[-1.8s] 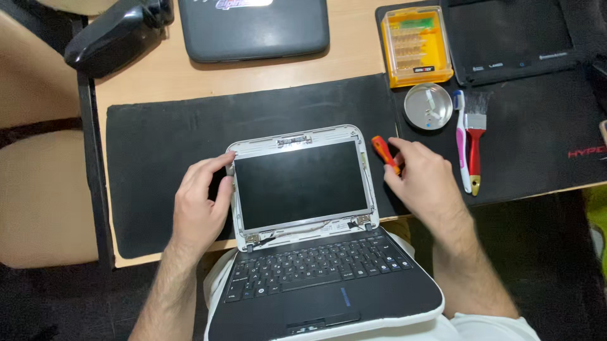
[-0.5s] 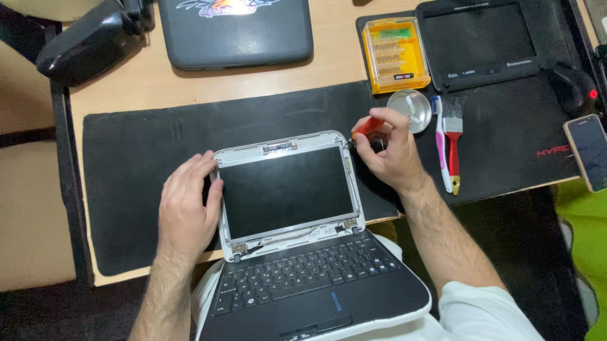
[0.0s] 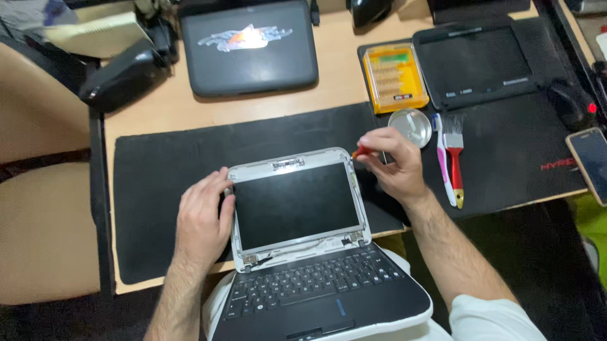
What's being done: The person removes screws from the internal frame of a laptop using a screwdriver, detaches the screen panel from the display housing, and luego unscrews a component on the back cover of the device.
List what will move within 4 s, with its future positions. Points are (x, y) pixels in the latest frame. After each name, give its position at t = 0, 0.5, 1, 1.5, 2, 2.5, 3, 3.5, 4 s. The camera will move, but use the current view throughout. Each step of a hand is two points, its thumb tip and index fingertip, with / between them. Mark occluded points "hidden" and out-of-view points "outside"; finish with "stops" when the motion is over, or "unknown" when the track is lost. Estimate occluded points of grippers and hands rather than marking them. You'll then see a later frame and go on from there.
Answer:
right hand: (356, 154)/(359, 140) (362, 143)/(360, 127) (365, 136)/(353, 139) (374, 130)/(359, 135) (373, 132)/(354, 130) (375, 140)/(370, 134) (370, 135)/(359, 141) (381, 126)/(354, 132) (375, 132)/(371, 133)

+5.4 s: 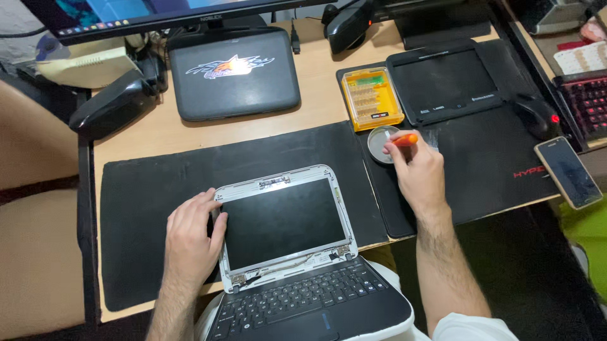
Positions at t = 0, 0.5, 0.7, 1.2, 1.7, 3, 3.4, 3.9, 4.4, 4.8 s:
red and orange screwdriver: (404, 141) (388, 147) (314, 178) (219, 244) (221, 244) (210, 270) (201, 275) (210, 273) (201, 269) (198, 271)
left hand: (223, 216)/(219, 205) (220, 211)/(220, 202) (214, 211)/(217, 202) (210, 213)/(212, 194) (211, 212)/(212, 193) (224, 248)/(208, 219) stops
right hand: (388, 144)/(392, 141) (368, 149)/(375, 146) (303, 197)/(303, 163) (215, 264)/(209, 245) (216, 263)/(210, 244) (212, 282)/(202, 266) (203, 277)/(194, 286) (207, 288)/(194, 270) (202, 273)/(194, 273) (199, 271)/(192, 278)

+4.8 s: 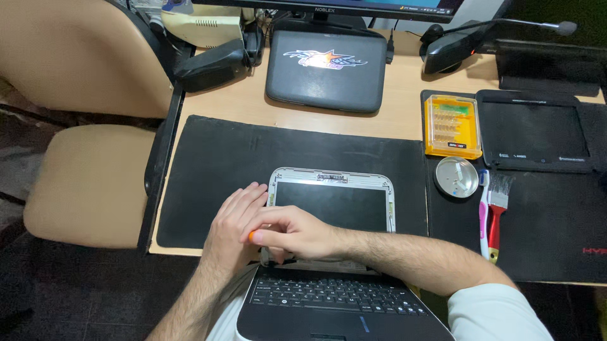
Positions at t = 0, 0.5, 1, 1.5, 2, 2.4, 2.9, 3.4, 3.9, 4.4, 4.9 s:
red and orange screwdriver: (252, 236) (257, 236) (254, 240) (255, 240) (257, 237) (279, 199) (385, 179) (489, 194) (501, 187) (346, 182) (282, 155)
left hand: (268, 223)/(267, 195) (271, 223)/(270, 195) (265, 219)/(269, 195) (269, 220)/(268, 196) (268, 222)/(267, 195) (270, 213)/(269, 193) stops
right hand: (253, 237)/(245, 240) (254, 245)/(245, 231) (256, 241)/(250, 241) (253, 241)/(242, 228) (252, 246)/(244, 234) (284, 183)/(268, 186) (405, 167)/(385, 164) (467, 184)/(468, 185) (478, 176)/(478, 175) (330, 192)/(335, 191) (274, 170)/(275, 163)

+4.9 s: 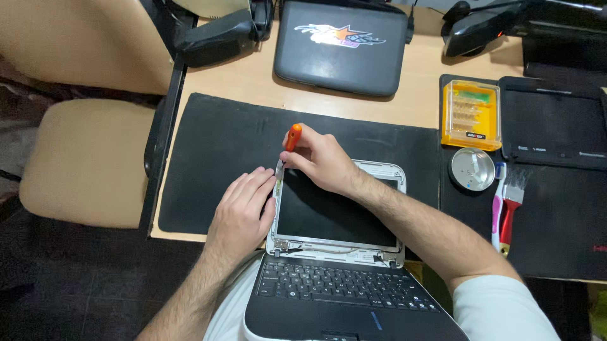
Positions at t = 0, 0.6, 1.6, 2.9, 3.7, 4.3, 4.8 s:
red and orange screwdriver: (292, 139) (282, 160) (284, 152) (282, 158) (282, 153) (284, 159) (284, 150)
right hand: (284, 156)/(285, 148) (279, 168)/(281, 159) (283, 158)/(275, 141) (278, 163)/(276, 151) (287, 143)/(271, 147) (282, 151)/(279, 148) (289, 144)/(274, 141)

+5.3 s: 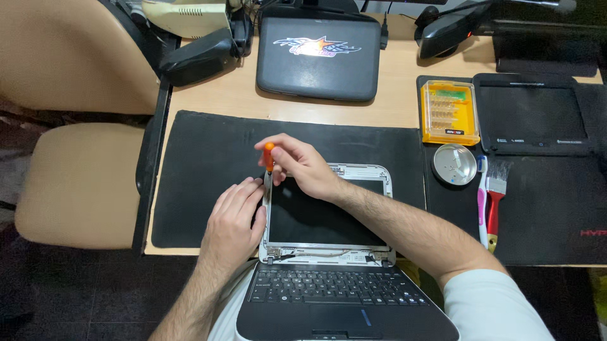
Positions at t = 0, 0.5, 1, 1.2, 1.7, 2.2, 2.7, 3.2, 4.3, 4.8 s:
red and orange screwdriver: (268, 157) (271, 155) (272, 153) (276, 149) (299, 149) (468, 170) (494, 168) (437, 215) (414, 250) (411, 244)
right hand: (275, 148)/(259, 146) (279, 146)/(261, 143) (282, 143)/(263, 143) (286, 138)/(268, 136) (312, 129)/(291, 131) (438, 174)/(442, 159) (478, 163)/(479, 163) (411, 219)/(412, 208) (396, 254)/(402, 246) (415, 251)/(415, 237)

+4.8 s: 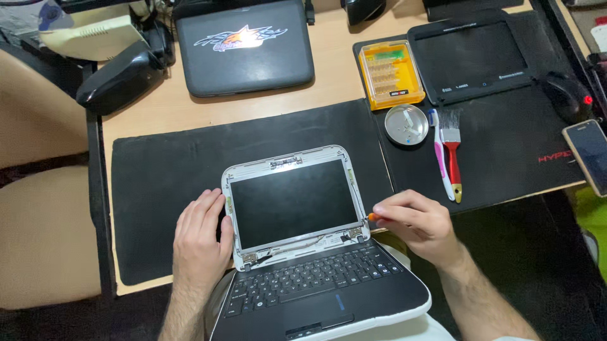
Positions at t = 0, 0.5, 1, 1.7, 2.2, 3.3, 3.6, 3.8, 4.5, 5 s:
red and orange screwdriver: (374, 217) (388, 218) (380, 214) (382, 212) (382, 212) (384, 214) (380, 212) (380, 209) (392, 197) (387, 202)
right hand: (381, 222)/(375, 209) (382, 227)/(393, 214) (389, 210)/(376, 211) (389, 207)/(376, 209) (391, 209)/(376, 204) (394, 217)/(378, 205) (390, 214)/(365, 202) (369, 217)/(365, 204) (395, 196)/(382, 185) (388, 202)/(379, 193)

